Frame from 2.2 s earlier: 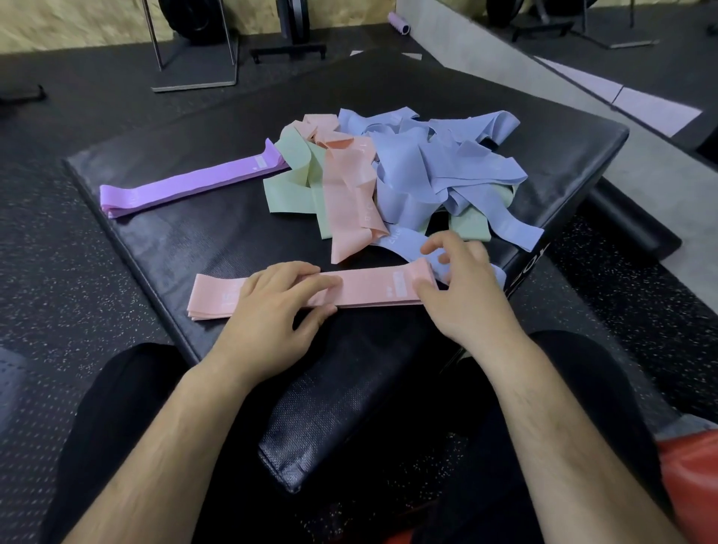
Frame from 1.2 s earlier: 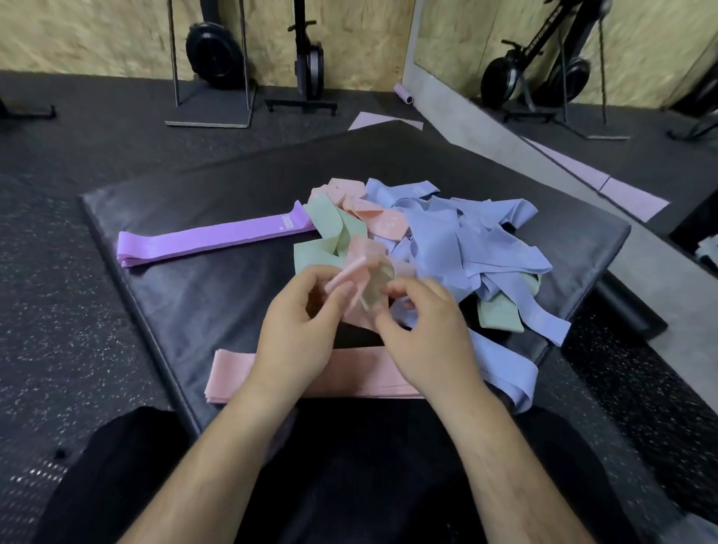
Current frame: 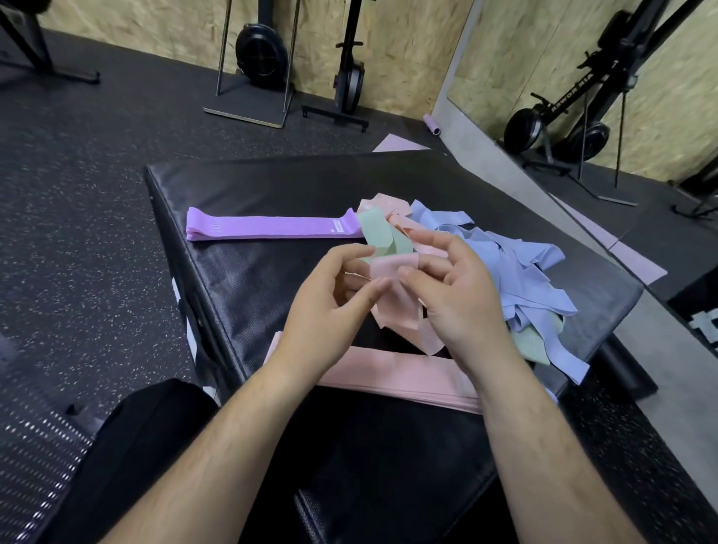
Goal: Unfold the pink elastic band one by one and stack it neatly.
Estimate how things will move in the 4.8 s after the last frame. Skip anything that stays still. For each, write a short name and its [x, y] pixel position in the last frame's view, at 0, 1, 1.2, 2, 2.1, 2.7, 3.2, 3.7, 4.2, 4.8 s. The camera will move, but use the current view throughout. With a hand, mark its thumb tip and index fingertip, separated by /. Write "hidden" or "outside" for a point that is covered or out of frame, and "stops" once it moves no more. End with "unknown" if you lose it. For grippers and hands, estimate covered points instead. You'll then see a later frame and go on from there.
pink elastic band: [398, 301] [380, 303] [368, 309] [377, 278] [378, 278] [389, 361] [391, 370] [386, 371] [399, 374] [416, 382]
stack of pink elastic bands: [381, 376] [381, 376] [381, 376] [381, 376] [381, 376] [381, 376] [381, 379] [379, 378] [393, 382] [412, 393]
left hand: [386, 281]/[378, 251] [362, 269]/[372, 266] [365, 270]/[368, 266] [297, 237]/[299, 245] [291, 239]/[292, 248] [295, 330]/[311, 312] [331, 393]/[335, 343] [335, 395]/[341, 348] [381, 398]/[374, 371] [425, 384]/[422, 353]
right hand: [404, 274]/[408, 237] [378, 277]/[374, 264] [371, 277]/[366, 274] [437, 299]/[450, 299] [455, 297]/[469, 300] [490, 366]/[487, 352] [466, 380]/[457, 351] [447, 408]/[437, 361] [439, 403]/[429, 358] [437, 376]/[427, 339]

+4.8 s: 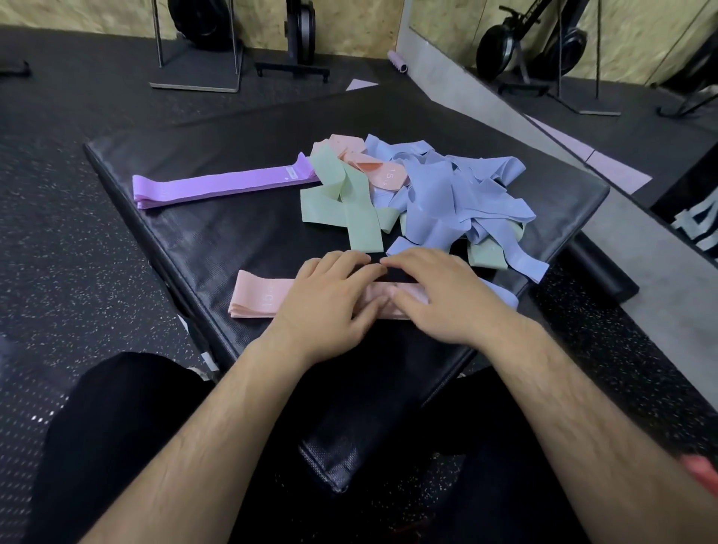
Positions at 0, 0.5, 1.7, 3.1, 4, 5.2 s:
pink elastic band: [376, 298] [348, 295] [348, 295] [348, 295] [348, 295] hidden
pink elastic band: [379, 172] [379, 172] [368, 161] [317, 233] [362, 250] [369, 295]
stack of pink elastic bands: [376, 311] [348, 299] [348, 299] [348, 299] [348, 299] [365, 304]
left hand: [379, 296]/[378, 272] [366, 223]/[359, 192] [361, 208]/[356, 186] [269, 214]/[271, 203] [259, 232]/[256, 224] [347, 310]/[356, 284]
right hand: [390, 287]/[381, 258] [378, 194]/[370, 183] [386, 182]/[383, 192] [349, 236]/[364, 231] [459, 245]/[454, 229] [398, 317]/[389, 285]

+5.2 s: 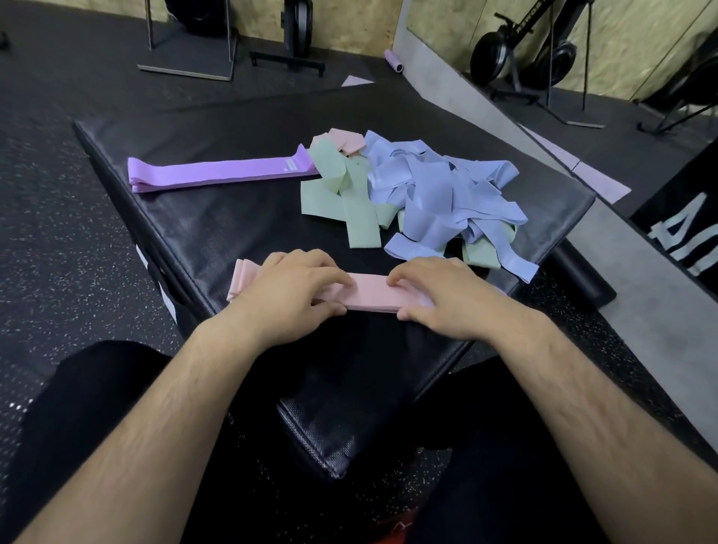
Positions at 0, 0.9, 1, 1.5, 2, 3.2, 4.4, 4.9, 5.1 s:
pink elastic band: [365, 290] [365, 311] [365, 311] [365, 311] [365, 311] hidden hidden hidden hidden
pink elastic band: [342, 140] [319, 136] [322, 137] [346, 95] [404, 75] [363, 359] [367, 274] [355, 289] [356, 289]
stack of pink elastic bands: [361, 299] [365, 314] stops
left hand: [347, 304]/[356, 279] [317, 167]/[320, 145] [317, 167]/[323, 146] [316, 154]/[318, 131] [400, 116]/[403, 78] [353, 286]/[358, 292] [227, 235]/[226, 250] [248, 261]/[245, 248] [260, 272]/[250, 245]
right hand: [395, 313]/[388, 281] [339, 138]/[324, 134] [337, 141]/[324, 140] [374, 75]/[370, 78] [431, 83]/[426, 76] [378, 296]/[373, 299] [468, 270]/[467, 251] [439, 282]/[439, 271] [430, 282]/[434, 266]

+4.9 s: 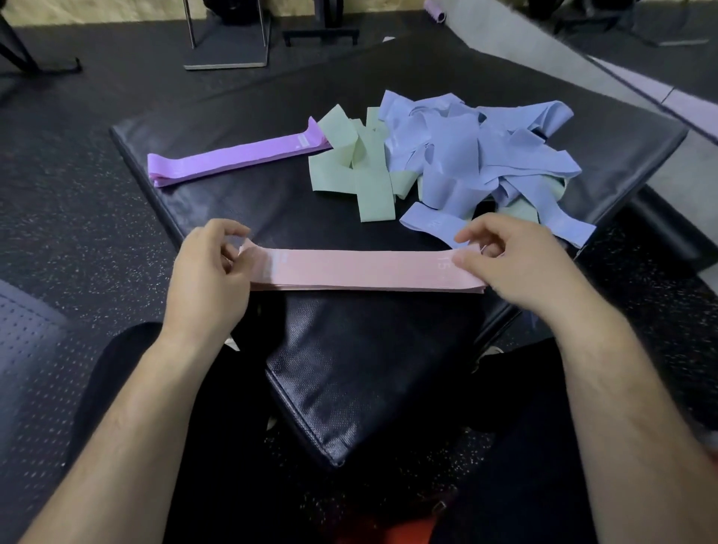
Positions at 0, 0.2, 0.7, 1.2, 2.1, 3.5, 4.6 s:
stack of pink elastic bands: [361, 285] [361, 285] [367, 274] [368, 271] [366, 286] [195, 209] [243, 173]
left hand: [251, 246]/[246, 232] [263, 256]/[251, 229] [339, 286]/[346, 240] [348, 268]/[345, 248] [319, 289]/[320, 277] [111, 230]/[100, 224] [175, 181]/[150, 181]
right hand: [458, 254]/[458, 242] [448, 255]/[453, 236] [395, 301]/[387, 250] [387, 270]/[383, 245] [414, 294]/[410, 270] [275, 173]/[281, 172] [327, 151]/[322, 134]

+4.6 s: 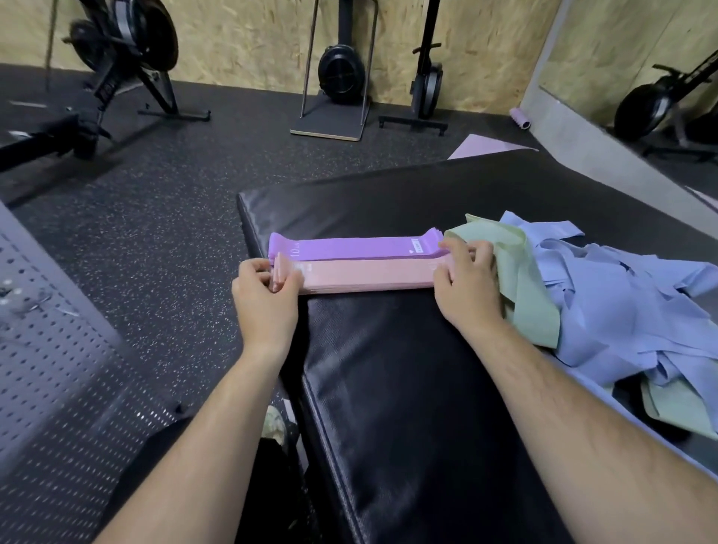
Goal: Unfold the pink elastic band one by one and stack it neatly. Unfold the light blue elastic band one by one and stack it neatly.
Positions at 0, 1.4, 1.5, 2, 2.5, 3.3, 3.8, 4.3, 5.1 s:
light blue elastic band: [611, 404] [611, 404] [611, 404] [610, 438] [628, 449] [501, 406] [473, 397] [464, 396] [462, 406]
left hand: [296, 271]/[273, 265] [511, 406]/[510, 382] [551, 437]/[551, 410] [659, 497]/[659, 444] [717, 519]/[677, 469] [467, 421]/[452, 419] [401, 366]/[401, 360] [388, 382]/[394, 366] [572, 422]/[565, 403]
right hand: [446, 267]/[444, 248] [526, 419]/[524, 378] [577, 460]/[569, 420] [672, 496]/[691, 452] outside [592, 463]/[592, 442] [615, 453]/[623, 409] [617, 457]/[605, 446] [607, 411]/[606, 389]

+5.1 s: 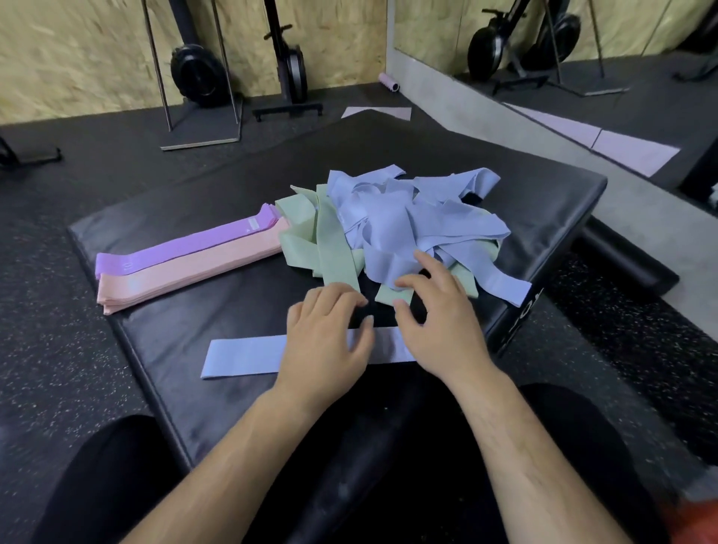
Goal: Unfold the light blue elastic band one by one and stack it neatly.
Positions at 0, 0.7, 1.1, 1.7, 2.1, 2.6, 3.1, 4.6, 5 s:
light blue elastic band: [454, 223] [454, 223] [454, 223] [463, 217] [483, 146] [462, 107] [332, 354] [334, 339] [338, 340]
left hand: [366, 322]/[362, 309] [441, 306]/[442, 285] [470, 244]/[467, 218] [472, 201]/[480, 197] [510, 125]/[511, 92] outside [289, 343]/[280, 345] [220, 344]/[212, 327] [295, 365]/[293, 328]
right hand: [397, 304]/[396, 288] [461, 284]/[456, 273] [488, 275]/[487, 256] [491, 225]/[489, 205] [547, 59]/[534, 32] outside [313, 378]/[308, 346] [415, 333]/[414, 318] [401, 368]/[396, 331]

